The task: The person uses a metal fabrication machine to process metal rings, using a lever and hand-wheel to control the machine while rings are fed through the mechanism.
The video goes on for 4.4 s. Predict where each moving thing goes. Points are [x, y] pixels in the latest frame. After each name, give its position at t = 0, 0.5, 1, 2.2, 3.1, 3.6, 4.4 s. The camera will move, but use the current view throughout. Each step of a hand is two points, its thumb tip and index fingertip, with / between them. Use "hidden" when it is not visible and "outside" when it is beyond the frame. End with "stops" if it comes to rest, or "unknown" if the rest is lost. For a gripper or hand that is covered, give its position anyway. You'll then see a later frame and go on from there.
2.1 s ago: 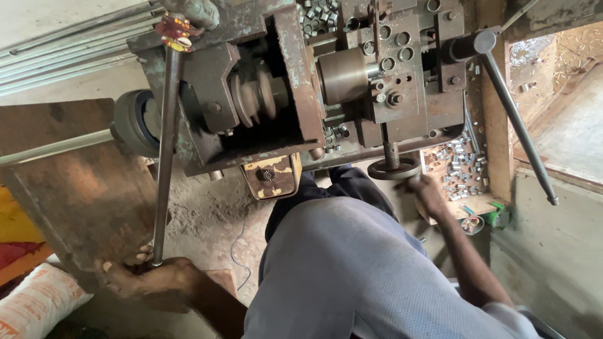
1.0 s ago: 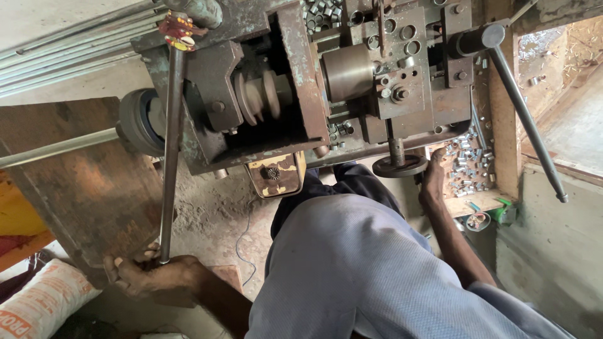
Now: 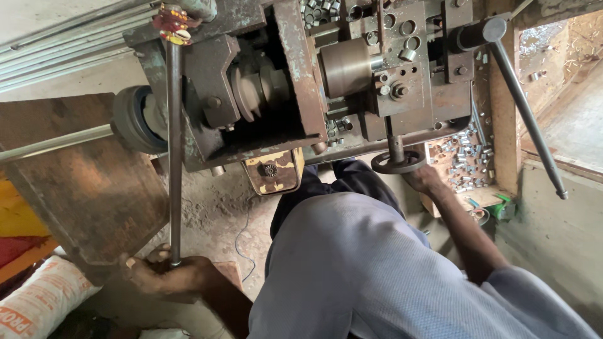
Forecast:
left hand: [148, 258]/[125, 257] [116, 262]/[106, 248] [123, 262]/[119, 250] [141, 257]/[122, 259] [120, 265]/[113, 250] [124, 266]/[127, 249] [120, 259]/[109, 250]
right hand: [392, 169]/[391, 161] [394, 174]/[390, 170] [447, 150]/[426, 173] [391, 173]/[388, 176] [412, 165]/[401, 176] [447, 148]/[430, 174] [412, 182]/[404, 185]

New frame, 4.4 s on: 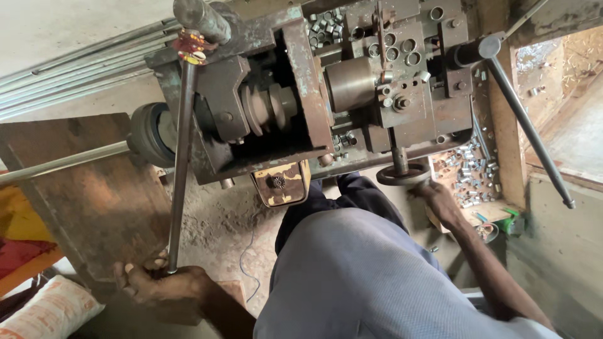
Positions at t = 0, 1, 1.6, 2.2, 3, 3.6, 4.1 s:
left hand: [131, 267]/[121, 259] [137, 271]/[142, 259] [138, 270]/[138, 254] [137, 269]/[135, 253] [155, 263]/[139, 261] [136, 268]/[126, 257] [137, 270]/[128, 257]
right hand: [416, 191]/[408, 195] [395, 185]/[389, 186] [453, 158]/[439, 183] [392, 176]/[392, 185] [389, 177]/[386, 176] [407, 179]/[399, 188] [452, 157]/[438, 183]

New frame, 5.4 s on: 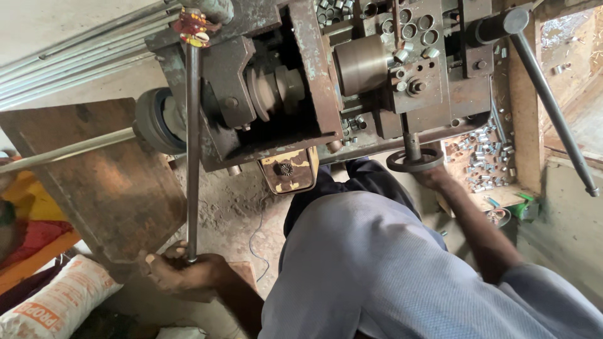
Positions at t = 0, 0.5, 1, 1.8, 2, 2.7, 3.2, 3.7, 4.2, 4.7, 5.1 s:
left hand: [169, 256]/[149, 255] [160, 260]/[148, 252] [161, 252]/[159, 251] [156, 258]/[163, 249] [147, 257]/[138, 244] [177, 250]/[152, 255] [153, 257]/[148, 245] [153, 259]/[154, 249] [154, 256]/[163, 249] [158, 256]/[146, 247] [172, 249]/[153, 255]
right hand: [403, 166]/[396, 163] [409, 169]/[405, 167] [464, 149]/[440, 170] [438, 158]/[425, 161] [385, 167]/[388, 178] [405, 167]/[400, 163] [405, 169]/[401, 172] [461, 149]/[440, 172] [461, 148]/[440, 167] [431, 167]/[423, 173] [411, 164]/[405, 162]

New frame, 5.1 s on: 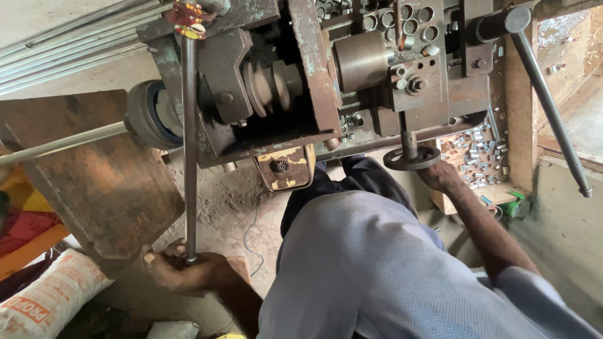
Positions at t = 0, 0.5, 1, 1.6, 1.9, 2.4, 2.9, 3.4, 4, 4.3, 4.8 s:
left hand: [167, 248]/[148, 254] [143, 259]/[137, 242] [145, 254]/[130, 245] [155, 256]/[133, 251] [153, 252]/[132, 248] [169, 248]/[148, 255] [143, 259]/[150, 250] [143, 256]/[130, 247] [148, 262]/[142, 246] [142, 253]/[139, 241] [167, 247]/[140, 258]
right hand: [410, 161]/[404, 159] [417, 166]/[410, 161] [460, 147]/[431, 162] [449, 149]/[432, 172] [398, 159]/[397, 162] [405, 163]/[399, 162] [426, 165]/[421, 161] [457, 147]/[430, 159] [459, 144]/[441, 171] [388, 165]/[387, 171] [395, 161]/[396, 161]

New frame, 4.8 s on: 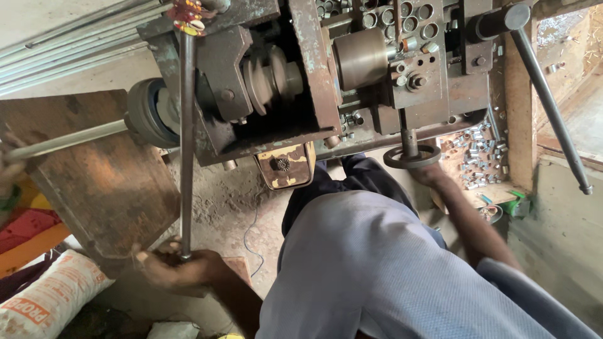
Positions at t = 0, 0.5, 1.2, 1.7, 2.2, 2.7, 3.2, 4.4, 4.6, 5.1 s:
left hand: [169, 244]/[142, 256] [136, 258]/[145, 243] [136, 259]/[144, 240] [147, 261]/[138, 244] [151, 257]/[145, 243] [146, 251]/[139, 241] [134, 257]/[129, 245] [134, 259]/[128, 246] [132, 256]/[127, 243] [135, 254]/[138, 241]
right hand: [396, 160]/[397, 160] [422, 164]/[416, 164] [463, 141]/[444, 164] [449, 150]/[426, 168] [424, 173]/[416, 179] [395, 170]/[390, 167] [403, 168]/[398, 174] [461, 142]/[440, 165] [430, 160]/[422, 177] [399, 177]/[400, 184]

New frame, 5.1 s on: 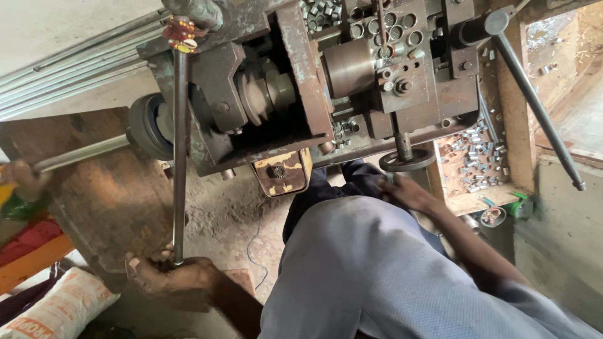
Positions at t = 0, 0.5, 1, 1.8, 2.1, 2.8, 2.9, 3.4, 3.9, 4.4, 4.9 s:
left hand: [132, 260]/[136, 249] [140, 265]/[139, 257] [133, 269]/[148, 257] [137, 267]/[147, 258] [131, 267]/[130, 257] [165, 253]/[141, 263] [167, 252]/[145, 262] [137, 269]/[131, 256] [132, 266]/[137, 250] [135, 264]/[130, 250] [131, 258]/[127, 242]
right hand: [392, 180]/[394, 187] [390, 177]/[390, 179] [409, 167]/[401, 177] [451, 144]/[435, 167] [424, 159]/[412, 177] [396, 168]/[397, 166] [402, 168]/[396, 163] [404, 167]/[401, 167] [453, 145]/[430, 167] [450, 145]/[427, 165] [416, 176]/[410, 181]

